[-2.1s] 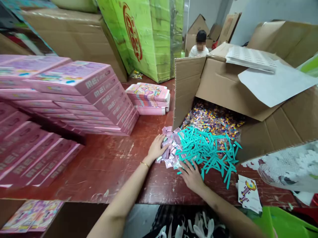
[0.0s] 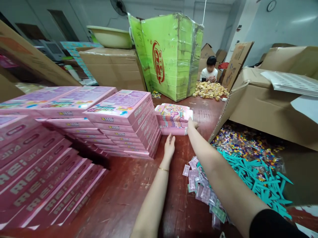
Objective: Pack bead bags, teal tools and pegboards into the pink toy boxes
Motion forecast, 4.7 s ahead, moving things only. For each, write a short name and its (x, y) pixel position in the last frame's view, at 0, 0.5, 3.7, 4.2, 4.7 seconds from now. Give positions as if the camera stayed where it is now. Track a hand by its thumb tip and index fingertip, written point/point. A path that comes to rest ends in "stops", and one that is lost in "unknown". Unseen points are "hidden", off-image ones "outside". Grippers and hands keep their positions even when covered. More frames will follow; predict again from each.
bunch of flat pink box blanks: (174, 112) (177, 125) outside outside outside
left hand: (174, 136)/(172, 132) (178, 128)/(178, 127) outside outside outside
right hand: (190, 117)/(190, 121) (182, 146)/(180, 147) outside outside outside

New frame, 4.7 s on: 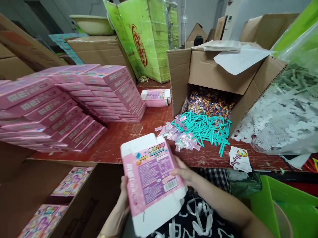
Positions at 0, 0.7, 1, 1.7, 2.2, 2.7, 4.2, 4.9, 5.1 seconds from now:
pile of small lilac packets: (178, 135) (181, 133) (185, 129) (192, 138) stops
bunch of flat pink box blanks: (153, 180) (136, 165) (156, 150) (169, 145) (171, 141) (167, 139) stops
pink toy box: hidden hidden hidden hidden (171, 137) (196, 163) (198, 151) (197, 177) (191, 176)
left hand: (128, 177)/(144, 175) (129, 166)/(130, 160) (149, 147)/(152, 144) (162, 142)/(152, 136) (171, 147)/(152, 132) (191, 151)/(189, 142) (188, 144)/(183, 146) (183, 170)/(192, 159) (180, 173)/(179, 161)
right hand: (171, 174)/(169, 157) (155, 131)/(157, 126) (177, 132)/(175, 127) (191, 126)/(186, 125) (163, 124)/(167, 123) (207, 146)/(207, 138) (223, 167)/(213, 139) (205, 169)/(199, 177) (197, 142)/(197, 149)

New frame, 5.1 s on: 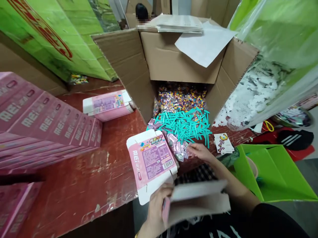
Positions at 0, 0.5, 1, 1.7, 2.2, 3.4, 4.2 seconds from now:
pink toy box: (195, 202) (179, 177) (151, 168) (156, 160) (156, 160) (156, 160) (156, 170)
bag of colourful beads: hidden hidden (178, 102) (193, 168) (194, 160) hidden hidden
pixel pattern card: hidden hidden (224, 136) (222, 138) hidden (201, 161) (140, 145)
teal T-shaped tool: hidden hidden hidden hidden hidden (197, 155) (135, 146)
left hand: (182, 205)/(176, 192) (180, 176)/(165, 171) (150, 164)/(116, 165) (195, 161)/(192, 159) (198, 160)/(191, 155) (197, 162)/(193, 156) (160, 173)/(126, 177)
right hand: (187, 152)/(187, 157) (189, 145)/(186, 143) (182, 104)/(181, 99) (222, 133)/(229, 135) unknown

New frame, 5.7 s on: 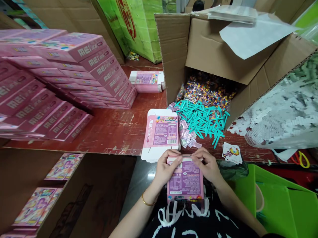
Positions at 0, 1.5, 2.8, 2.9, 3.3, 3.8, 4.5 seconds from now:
pink toy box: (185, 178) (121, 142) stops
pink toy box: hidden (163, 136) (195, 183) (195, 183) (195, 162) (210, 173) (190, 172)
left hand: (180, 159)/(177, 158) (161, 142)/(148, 128) (192, 157)/(190, 158) (194, 161)/(191, 161) (173, 148)/(169, 149) (207, 177)/(208, 160) (190, 172)/(181, 163)
right hand: (192, 163)/(193, 158) (160, 123)/(165, 121) (207, 159)/(203, 157) (207, 159)/(204, 157) (217, 182)/(213, 160) (230, 177)/(229, 182) (202, 142)/(205, 144)

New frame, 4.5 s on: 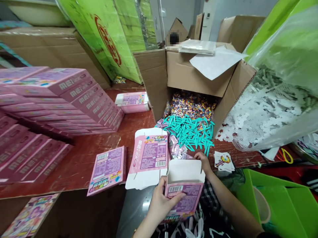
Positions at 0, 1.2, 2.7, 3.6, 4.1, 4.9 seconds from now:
pink toy box: (183, 192) (145, 166) (149, 164) (149, 164) (149, 164) (147, 171)
bag of colourful beads: hidden (164, 109) (193, 176) hidden hidden hidden
pixel pattern card: (224, 161) (224, 161) (239, 134) (190, 162) (192, 166) (143, 134)
white pegboard: hidden hidden (242, 142) (190, 184) (190, 188) (139, 146)
teal T-shaped tool: hidden hidden hidden (201, 130) (191, 162) (142, 132)
left hand: (182, 192)/(173, 183) (142, 155)/(120, 149) (197, 170)/(194, 167) (193, 168)/(190, 163) (190, 172)/(190, 161) (149, 172)/(125, 164)
right hand: (192, 156)/(196, 157) (165, 103)/(168, 105) (238, 133)/(241, 133) (197, 132)/(197, 130) (188, 154)/(189, 152) (140, 130)/(144, 124)

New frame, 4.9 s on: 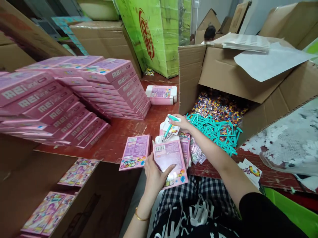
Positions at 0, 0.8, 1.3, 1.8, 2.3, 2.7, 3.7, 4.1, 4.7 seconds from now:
pink toy box: (170, 162) (195, 203) (200, 216) (195, 208) (195, 205) (194, 203) (199, 207) (131, 161) (125, 154)
pixel pattern card: (171, 127) (201, 159) hidden hidden hidden hidden hidden hidden hidden
white pegboard: (166, 137) (190, 175) hidden hidden hidden hidden hidden hidden hidden
teal T-shaped tool: (170, 125) (202, 159) (195, 187) (185, 179) hidden hidden hidden hidden hidden
left hand: (172, 164)/(153, 151) (189, 192)/(188, 185) (189, 191)/(191, 190) (181, 187)/(181, 176) (190, 181)/(184, 178) (188, 191)/(179, 179) (188, 193)/(182, 187) (118, 165)/(117, 159) (171, 167)/(161, 153)
right hand: (170, 122)/(172, 117) (200, 159)/(198, 146) (203, 194)/(197, 181) (214, 183)/(213, 174) (202, 179)/(201, 178) (200, 190)/(201, 179) (204, 193)/(200, 182) (183, 166)/(181, 158) (172, 138)/(176, 132)

